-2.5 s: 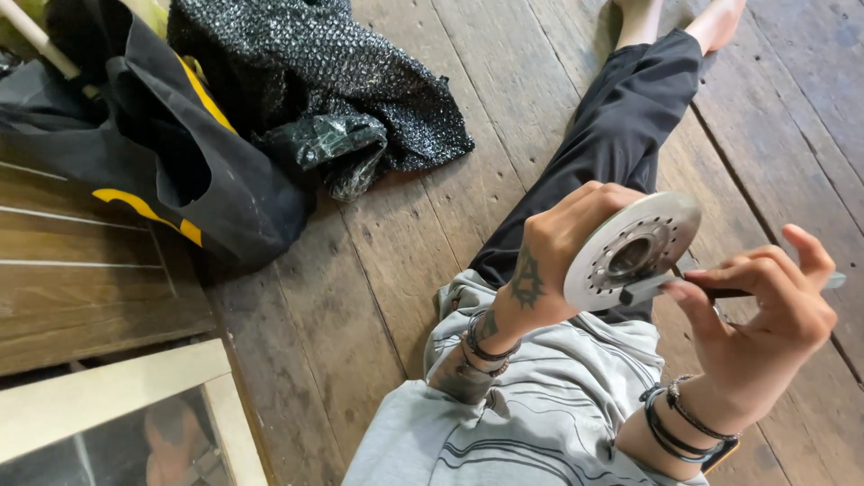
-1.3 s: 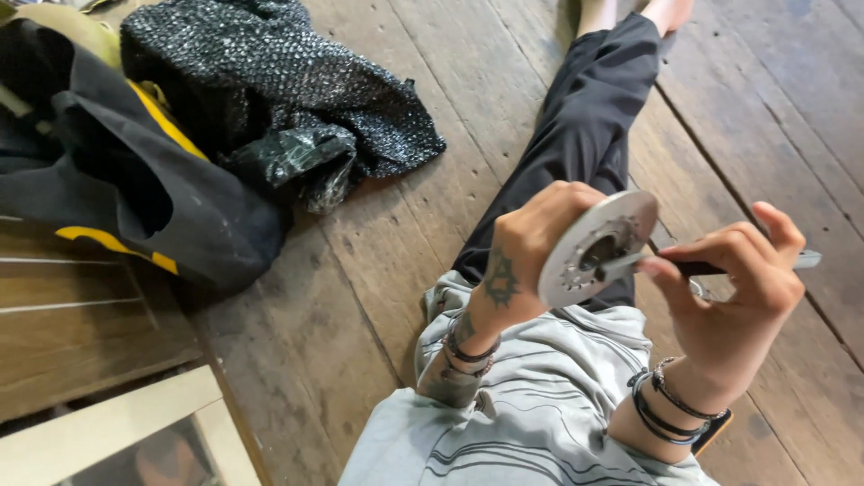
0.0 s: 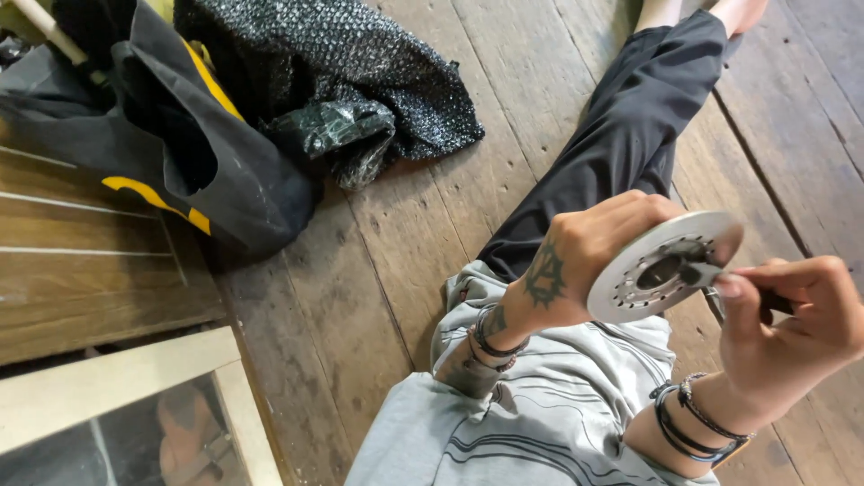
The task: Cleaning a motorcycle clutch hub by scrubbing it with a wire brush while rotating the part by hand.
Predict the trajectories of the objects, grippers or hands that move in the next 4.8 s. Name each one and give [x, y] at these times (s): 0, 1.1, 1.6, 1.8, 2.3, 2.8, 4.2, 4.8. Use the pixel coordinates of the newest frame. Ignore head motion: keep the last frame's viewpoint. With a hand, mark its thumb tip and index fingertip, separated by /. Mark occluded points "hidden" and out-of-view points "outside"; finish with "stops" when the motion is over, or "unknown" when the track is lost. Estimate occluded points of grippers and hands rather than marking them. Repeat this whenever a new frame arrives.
metal clutch hub with gear: [664, 267] [669, 263] [681, 278] [677, 275] [672, 271] [670, 274] [626, 243] [655, 267]
dark-handled wire brush: [763, 293] [774, 292] [767, 297] [755, 297] [743, 295] [741, 296] [726, 303] [776, 298]
left hand: [685, 272]/[683, 227] [694, 272]/[686, 228] [704, 270]/[712, 238] [710, 282]/[705, 238] [707, 285]/[696, 232] [688, 264]/[691, 241] [653, 249]/[636, 211] [682, 280]/[675, 236]
right hand: [724, 273]/[752, 277] [745, 266]/[769, 269] [726, 279]/[756, 277] [706, 281]/[733, 277] [696, 279]/[723, 277] [700, 277]/[733, 282] [673, 296]/[706, 290] [744, 281]/[759, 262]

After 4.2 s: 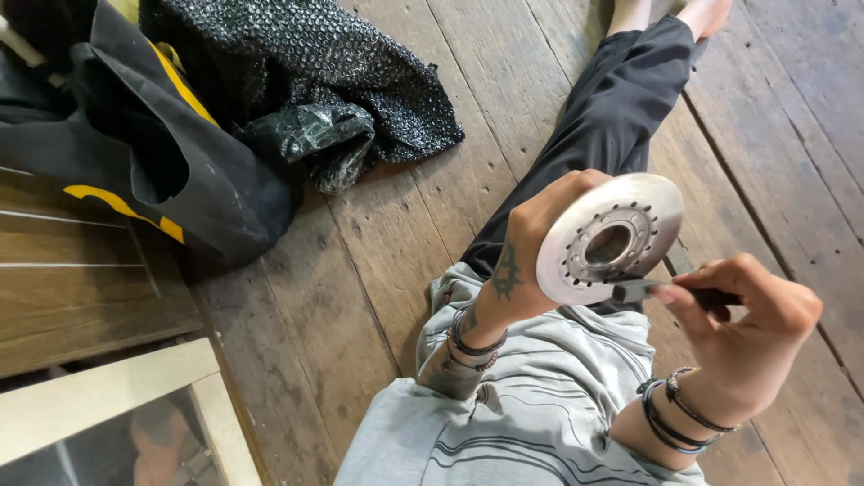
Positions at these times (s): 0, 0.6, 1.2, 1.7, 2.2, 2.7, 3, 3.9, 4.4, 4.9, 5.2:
metal clutch hub with gear: [609, 240] [637, 263] [636, 261] [641, 265] [639, 264] [650, 260] [651, 263] [630, 240] [627, 236] [645, 307] [665, 261]
dark-handled wire brush: [705, 296] [752, 289] [734, 278] [735, 278] [755, 283] [685, 284] [683, 286] [710, 287] [737, 262] [759, 324] [786, 319]
left hand: [635, 245]/[617, 208] [664, 275]/[655, 232] [670, 254]/[668, 229] [669, 251]/[667, 233] [667, 252]/[663, 233] [700, 268]/[663, 236] [694, 287]/[663, 241] [680, 229]/[638, 207] [694, 237]/[676, 224] [704, 303]/[709, 275] [650, 224]/[693, 191]
right hand: [654, 290]/[685, 284] [721, 274]/[734, 255] [692, 257]/[706, 265] [690, 260]/[704, 266] [718, 269]/[720, 267] [637, 264]/[655, 266] [625, 278]/[650, 278] [637, 283]/[663, 285] [727, 248]/[728, 258] [692, 291]/[697, 264] [756, 268]/[749, 256]

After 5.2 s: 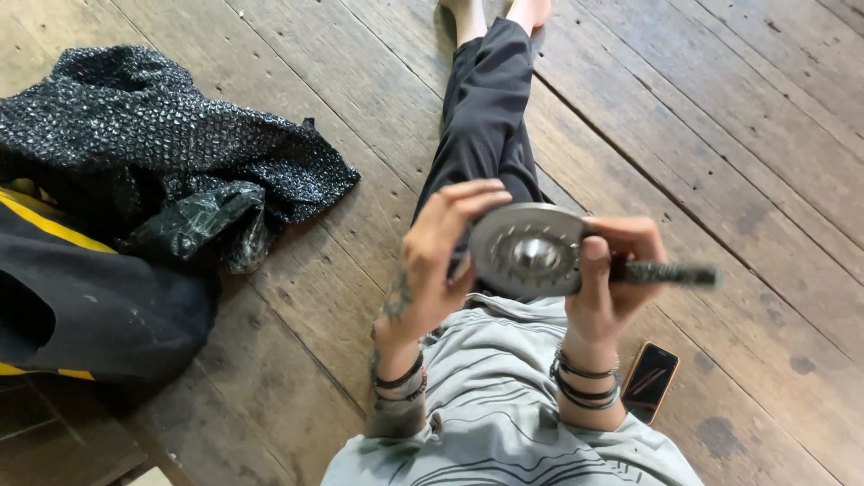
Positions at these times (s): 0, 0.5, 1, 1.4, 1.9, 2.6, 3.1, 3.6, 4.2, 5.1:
metal clutch hub with gear: [529, 251] [486, 236] [488, 266] [515, 272] [516, 280] [519, 283] [512, 280] stops
dark-handled wire brush: [635, 271] [459, 295] [661, 276] [699, 244] [664, 236] [636, 248] [664, 232] [675, 232] [682, 232] [642, 249]
left hand: [487, 231]/[511, 191] [423, 210]/[487, 140] [405, 227]/[522, 146] [446, 234]/[570, 158] [452, 236]/[574, 184] [461, 235]/[587, 184] [452, 241]/[576, 171] [456, 243]/[578, 173] [458, 240]/[584, 174] [455, 245]/[578, 179]
right hand: [595, 236]/[593, 224] [441, 324]/[444, 265] [650, 315]/[649, 259] [706, 252]/[687, 247] [676, 237]/[676, 211] [645, 242]/[657, 238] [678, 225]/[684, 230] [683, 224]/[700, 221] [693, 226]/[704, 224] [651, 240]/[662, 241]

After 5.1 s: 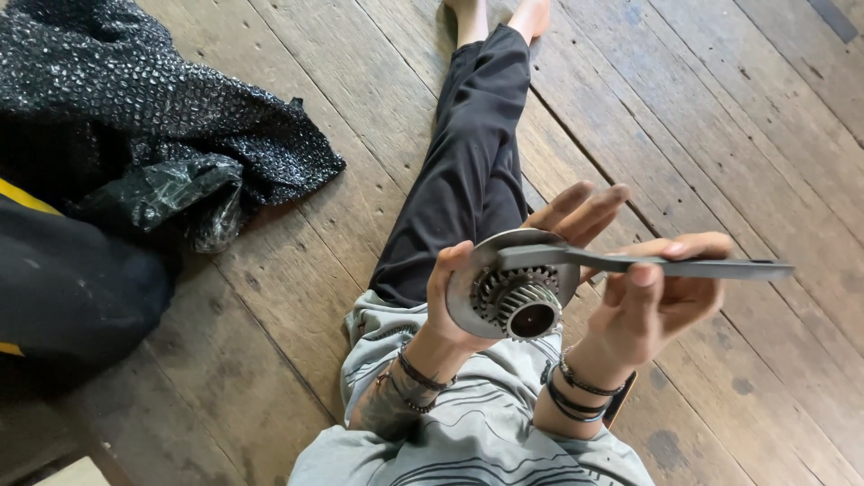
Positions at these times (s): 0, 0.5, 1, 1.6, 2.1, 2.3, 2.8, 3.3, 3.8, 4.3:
metal clutch hub with gear: [514, 288] [508, 282] [484, 262] [473, 252] [483, 251] [485, 253] [482, 251] [467, 245] [492, 235] [494, 236]
dark-handled wire brush: [644, 266] [633, 267] [664, 251] [607, 256] [628, 262] [624, 269] [624, 264] [630, 268] [642, 268] [657, 264]
left hand: [466, 244]/[588, 191] [458, 239]/[571, 193] [425, 212]/[521, 152] [411, 206]/[495, 144] [427, 209]/[491, 178] [427, 211]/[491, 183] [423, 213]/[483, 174] [407, 216]/[450, 194] [421, 222]/[474, 205] [460, 217]/[496, 200]
right hand: [655, 258]/[662, 260] [639, 256]/[653, 256] [666, 238]/[672, 245] [595, 243]/[611, 247] [613, 253]/[626, 253] [608, 260]/[625, 261] [617, 262]/[637, 259] [623, 268]/[641, 265] [635, 258]/[645, 261] [654, 253]/[662, 253]

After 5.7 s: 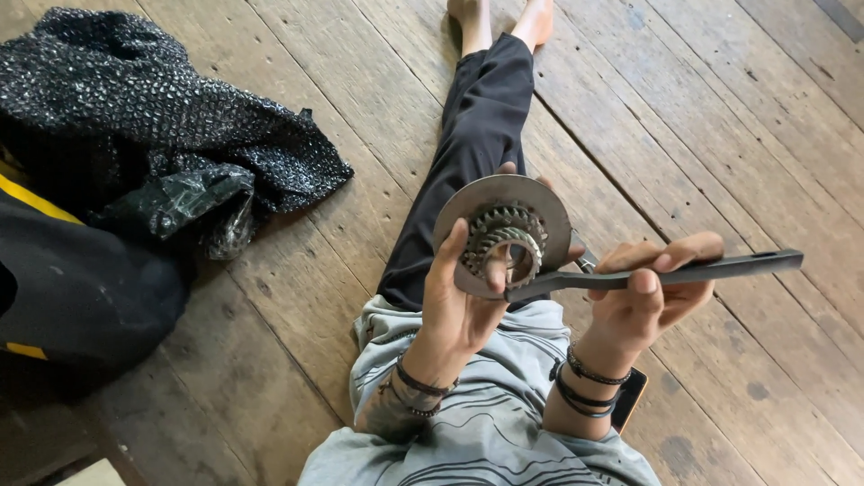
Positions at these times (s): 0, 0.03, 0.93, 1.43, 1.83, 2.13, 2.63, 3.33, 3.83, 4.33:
metal clutch hub with gear: [502, 239] [502, 240] [510, 252] [544, 274] [550, 284] stops
dark-handled wire brush: [653, 275] [650, 276] [700, 278] [685, 275] [670, 279] [686, 271] [674, 274] [685, 270] stops
left hand: [461, 223]/[506, 177] [464, 224]/[506, 179] [481, 237]/[519, 201] [527, 261]/[529, 254] [531, 275]/[522, 262] [555, 297]/[586, 253] [559, 303]/[571, 286] [553, 301]/[558, 284] [559, 299]/[565, 289] [557, 300]/[560, 294]
right hand: [646, 269]/[655, 271] [644, 270]/[652, 271] [714, 265]/[722, 272] [713, 266]/[743, 260] [693, 271]/[692, 267] [699, 262]/[704, 260] [685, 271]/[691, 261] [696, 272]/[701, 260] [706, 267]/[706, 261] [711, 268]/[710, 264]

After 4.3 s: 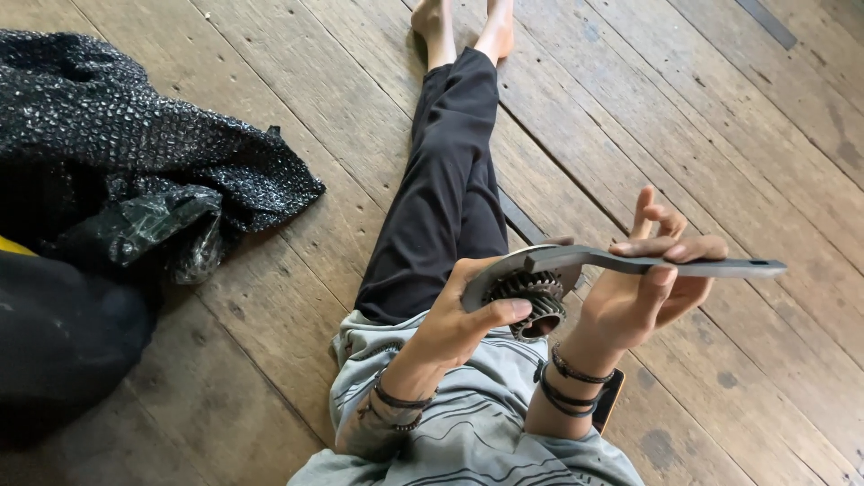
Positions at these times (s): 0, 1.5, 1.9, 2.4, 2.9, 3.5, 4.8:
metal clutch hub with gear: [524, 290] [515, 286] [505, 283] [518, 292] [519, 292] [518, 301] [482, 240]
dark-handled wire brush: [652, 266] [651, 265] [663, 263] [645, 269] [646, 272] [618, 281] [649, 264]
left hand: [529, 303]/[533, 297] [518, 298]/[546, 263] [507, 300]/[535, 251] [522, 308]/[543, 263] [514, 310]/[507, 272] [527, 316]/[540, 297] [462, 206]/[494, 185]
right hand: [669, 264]/[668, 260] [669, 261]/[668, 262] [681, 261]/[680, 260] [660, 265]/[659, 262] [660, 267]/[661, 267] [629, 282]/[632, 276] [664, 266]/[665, 262]

